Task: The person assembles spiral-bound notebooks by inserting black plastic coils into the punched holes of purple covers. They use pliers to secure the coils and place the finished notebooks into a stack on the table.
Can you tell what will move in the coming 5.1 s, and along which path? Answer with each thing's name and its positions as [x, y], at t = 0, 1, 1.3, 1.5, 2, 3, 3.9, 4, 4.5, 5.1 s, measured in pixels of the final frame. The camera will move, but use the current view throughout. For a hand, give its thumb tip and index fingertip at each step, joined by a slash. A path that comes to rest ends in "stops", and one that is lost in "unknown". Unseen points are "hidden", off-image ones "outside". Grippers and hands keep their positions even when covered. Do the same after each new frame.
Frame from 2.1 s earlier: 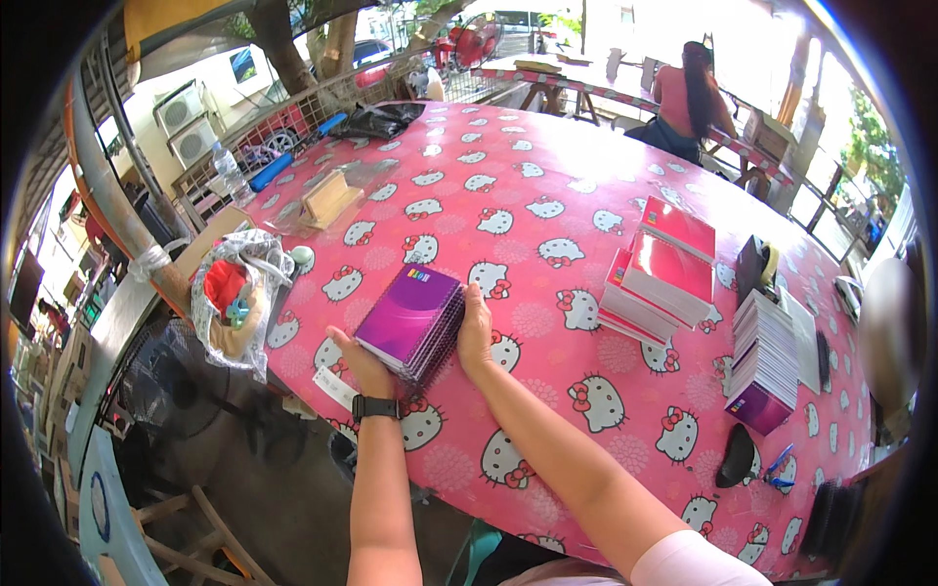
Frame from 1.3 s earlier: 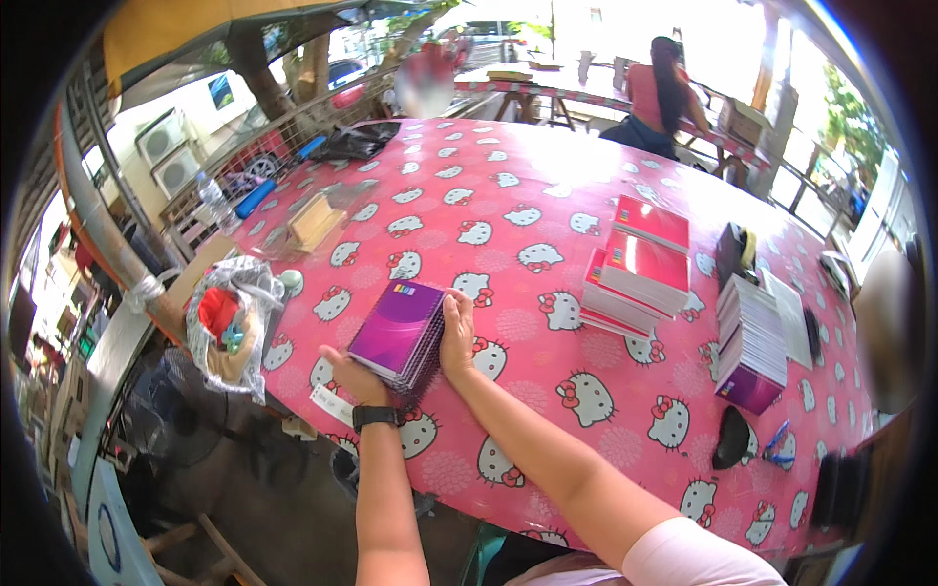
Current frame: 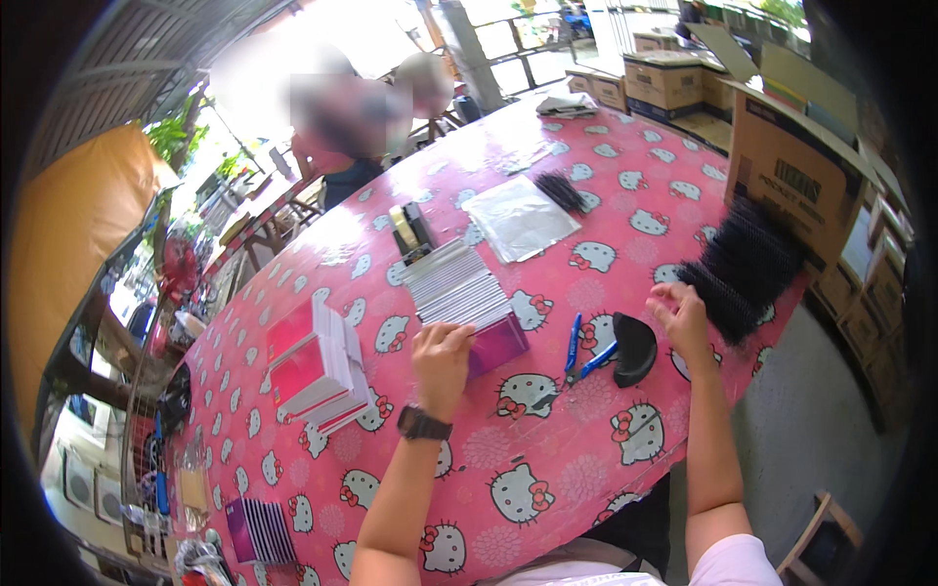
black rubber pad: [633, 349] [633, 349] [633, 349] [633, 349] [633, 349] [633, 349] [633, 349] [634, 343] [609, 354] [501, 451]
purple pocket notebook: [487, 347] [483, 447] [482, 446] [485, 445] [486, 446] [487, 455] [474, 455] [473, 450] [489, 463] [485, 469]
black spiral coil: hidden hidden [569, 386] [551, 413] [548, 428] [533, 434] [552, 437] [559, 448] [553, 462] [552, 473]
left hand: [470, 339]/[468, 328] [461, 450]/[481, 433] [462, 447]/[480, 430] [468, 450]/[484, 431] [468, 449]/[480, 432] [492, 445]/[483, 440] [521, 453]/[513, 445] [522, 452]/[514, 443] [507, 459]/[488, 451] [497, 474]/[482, 465]
right hand: [651, 308]/[656, 296] [705, 248]/[711, 241] [585, 379]/[573, 369] [544, 426]/[531, 410] [530, 434]/[521, 426] [520, 440]/[511, 430] [605, 367]/[605, 318] [626, 378]/[624, 320] [616, 390]/[605, 329] [517, 453]/[516, 439]

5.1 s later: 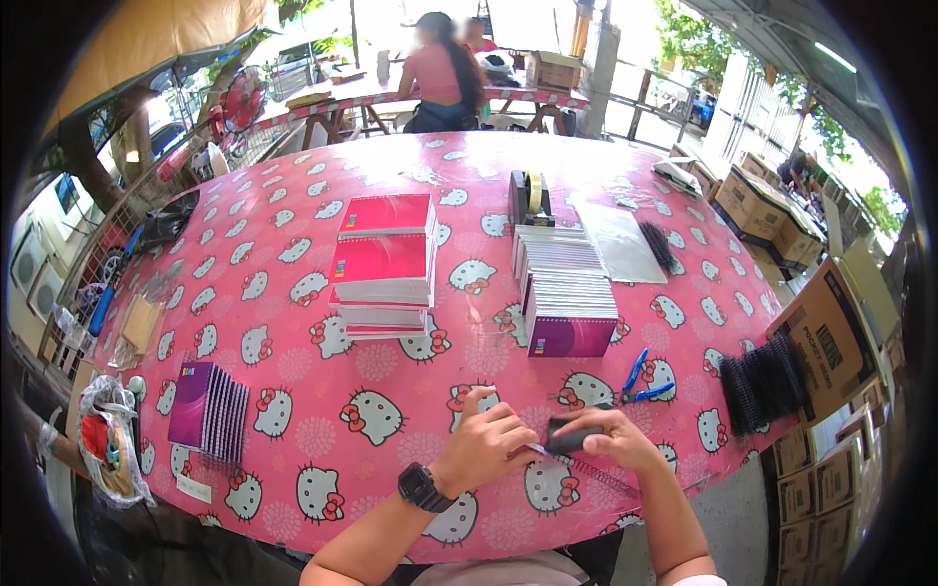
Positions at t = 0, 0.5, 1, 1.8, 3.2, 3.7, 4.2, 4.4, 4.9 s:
black rubber pad: [570, 435] [564, 426] [554, 423] [552, 397] [562, 385] stops
purple pocket notebook: [528, 447] [528, 441] [524, 439] [524, 430] [538, 445] [527, 462] [303, 392] [156, 376] [181, 398]
black spiral coil: [596, 473] [591, 468] [574, 463] [559, 442] [527, 420] [521, 422] [313, 343] [134, 357] hidden
left hand: [538, 457]/[532, 442] [539, 451]/[537, 417] [503, 437]/[498, 420] [494, 413]/[492, 386] [515, 421]/[516, 407] [518, 428]/[509, 409] [267, 384]/[262, 369] [143, 404]/[136, 403] [215, 402]/[192, 379]
right hand: [597, 442]/[567, 430] [581, 437]/[560, 426] [576, 432]/[546, 423] [580, 401]/[547, 401] [526, 431]/[533, 409] [525, 423]/[527, 415] [539, 411]/[545, 363] [559, 424]/[556, 392] [566, 426]/[569, 392]

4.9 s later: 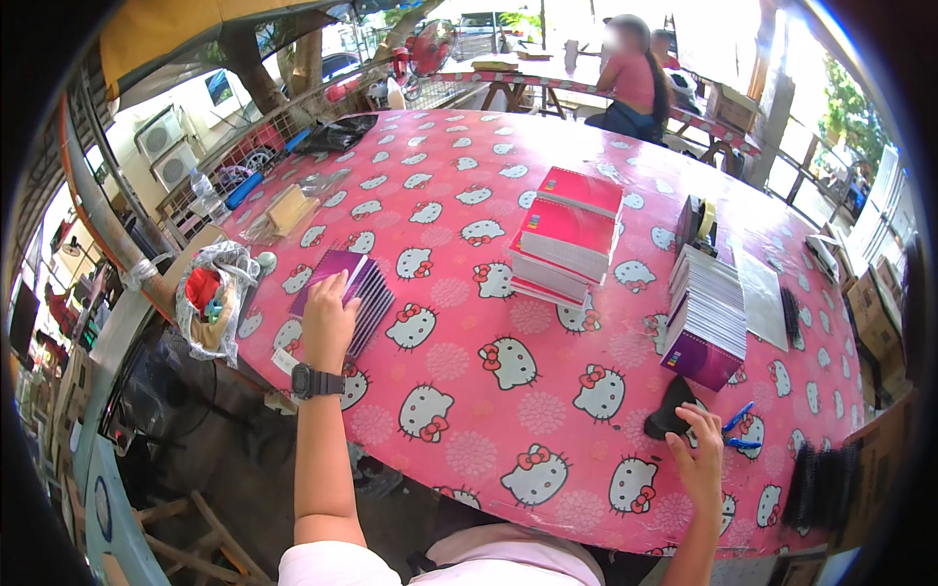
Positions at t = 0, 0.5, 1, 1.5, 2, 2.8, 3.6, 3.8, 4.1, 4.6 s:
black rubber pad: [668, 412] [670, 414] [754, 442] [757, 456] stops
purple pocket notebook: [701, 362] [701, 362] [707, 365] [699, 360] [638, 395] [640, 415] [646, 415] [652, 398] [650, 399] [649, 405]
left hand: [356, 297]/[342, 269] [362, 296]/[359, 277] [684, 371]/[695, 360] [682, 352]/[688, 349] [620, 382]/[662, 375] [621, 404]/[663, 402] [627, 408]/[656, 404] [636, 412]/[660, 412] [637, 406]/[663, 398] [629, 399]/[662, 389]
right hand: [666, 440]/[681, 410] [654, 444]/[680, 392] [720, 450]/[762, 422] [773, 490]/[787, 484] [794, 483]/[804, 479] [698, 423]/[697, 406] [708, 395]/[718, 378] [718, 359]/[726, 346] [710, 375]/[713, 371] [682, 421]/[694, 405]

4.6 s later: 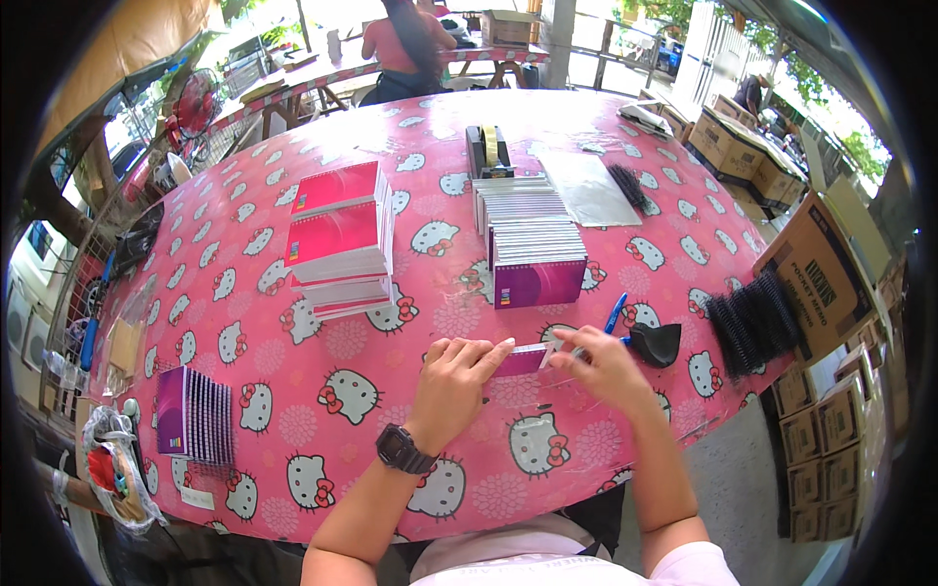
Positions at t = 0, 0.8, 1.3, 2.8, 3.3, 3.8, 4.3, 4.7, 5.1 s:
black rubber pad: [657, 344] [657, 344] [657, 344] [657, 344] [646, 337] [551, 406] [543, 392] [546, 399] [504, 380]
purple pocket notebook: [509, 360] [510, 372] [510, 375] [480, 371] [499, 385] [496, 404] [496, 406] [487, 402] [466, 401]
black spiral coil: hidden [569, 354] [568, 364] [556, 379] [554, 394] [575, 437] [568, 432] [550, 422] [503, 415]
left hand: [481, 367]/[510, 340] [495, 370]/[515, 350] [492, 371]/[515, 351] [545, 383]/[538, 366] [538, 386]/[519, 372] [510, 418]/[492, 399] [504, 418]/[492, 383] [500, 421]/[490, 363] [435, 396]/[426, 375]
right hand: [552, 359]/[559, 333] [558, 361]/[552, 345] [558, 373]/[547, 353] [558, 371]/[564, 351] [627, 344]/[654, 323] [565, 420]/[530, 406] [549, 411]/[526, 394] [541, 411]/[517, 397] [501, 393]/[485, 382]

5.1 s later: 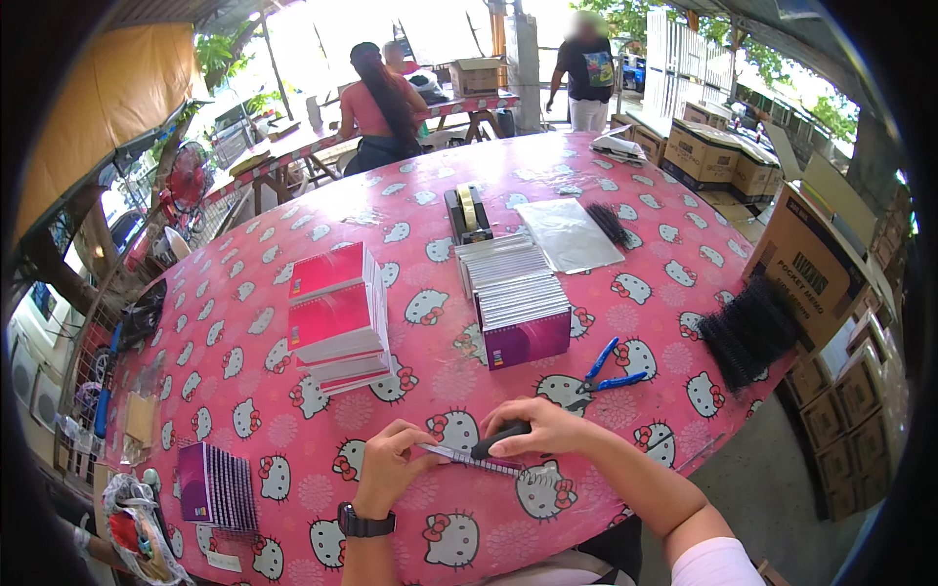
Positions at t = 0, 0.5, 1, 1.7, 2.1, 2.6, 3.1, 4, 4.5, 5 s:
black rubber pad: [501, 438] [487, 429] [482, 428] [498, 409] stops
purple pocket notebook: [471, 460] [474, 452] [475, 453] [477, 459] [495, 467] [497, 484] [483, 502] [406, 499] [275, 502] [203, 475]
black spiral coil: [506, 469] [494, 453] [485, 454] [470, 436] [478, 440] [482, 450] [470, 456] [407, 450] [300, 470] [232, 476]
left hand: [441, 458]/[429, 441] [439, 452]/[434, 435] [441, 450]/[435, 429] [459, 445]/[458, 432] [473, 448]/[471, 439] [469, 460]/[469, 451] [465, 464]/[459, 455] [393, 460]/[383, 454] [296, 515]/[277, 498] [182, 499]/[182, 494]
right hand: [499, 451]/[485, 441] [491, 442]/[476, 430] [476, 442]/[468, 424] [472, 454]/[468, 427] [477, 458]/[487, 432] [470, 472]/[489, 447] [462, 469]/[474, 452] [398, 461]/[401, 454] [249, 467]/[248, 456] [203, 452]/[202, 428]

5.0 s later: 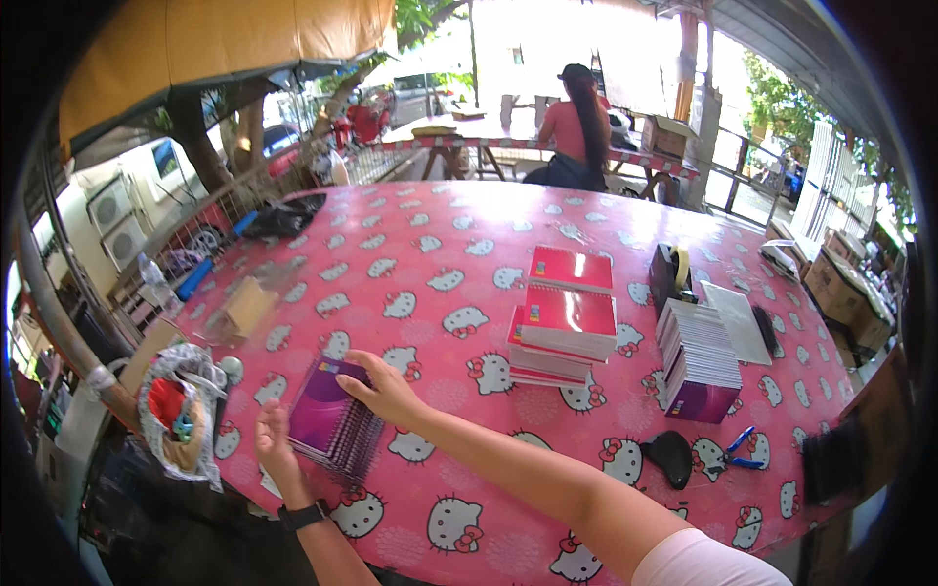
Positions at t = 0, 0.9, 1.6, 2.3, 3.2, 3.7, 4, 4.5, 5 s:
black rubber pad: [668, 457] [668, 457] [778, 430] [779, 441] [779, 441] [779, 441] [779, 441] [779, 441] [759, 444]
purple pocket notebook: [701, 401] [701, 401] [705, 403] [673, 464] [683, 469] [682, 471] [681, 471] [656, 472] [657, 470]
black spiral coil: [347, 413] [325, 411] hidden hidden hidden hidden hidden hidden hidden
black spiral coil: hidden hidden hidden hidden [810, 438] [727, 477] [717, 482] [722, 484] [717, 501]
left hand: [276, 412]/[276, 406] [235, 443]/[240, 423] [700, 390]/[709, 377] [664, 457]/[689, 446] [673, 469]/[696, 462] [670, 472]/[692, 468] [669, 472]/[691, 468] [692, 485]/[690, 471] [690, 492]/[685, 478]
right hand: [341, 378]/[347, 353] [579, 430]/[576, 410] [754, 444]/[776, 418] [795, 458]/[804, 453] [802, 445]/[809, 428] [717, 482]/[717, 468] [710, 487]/[707, 473] [738, 454]/[741, 432] [743, 468]/[760, 430]

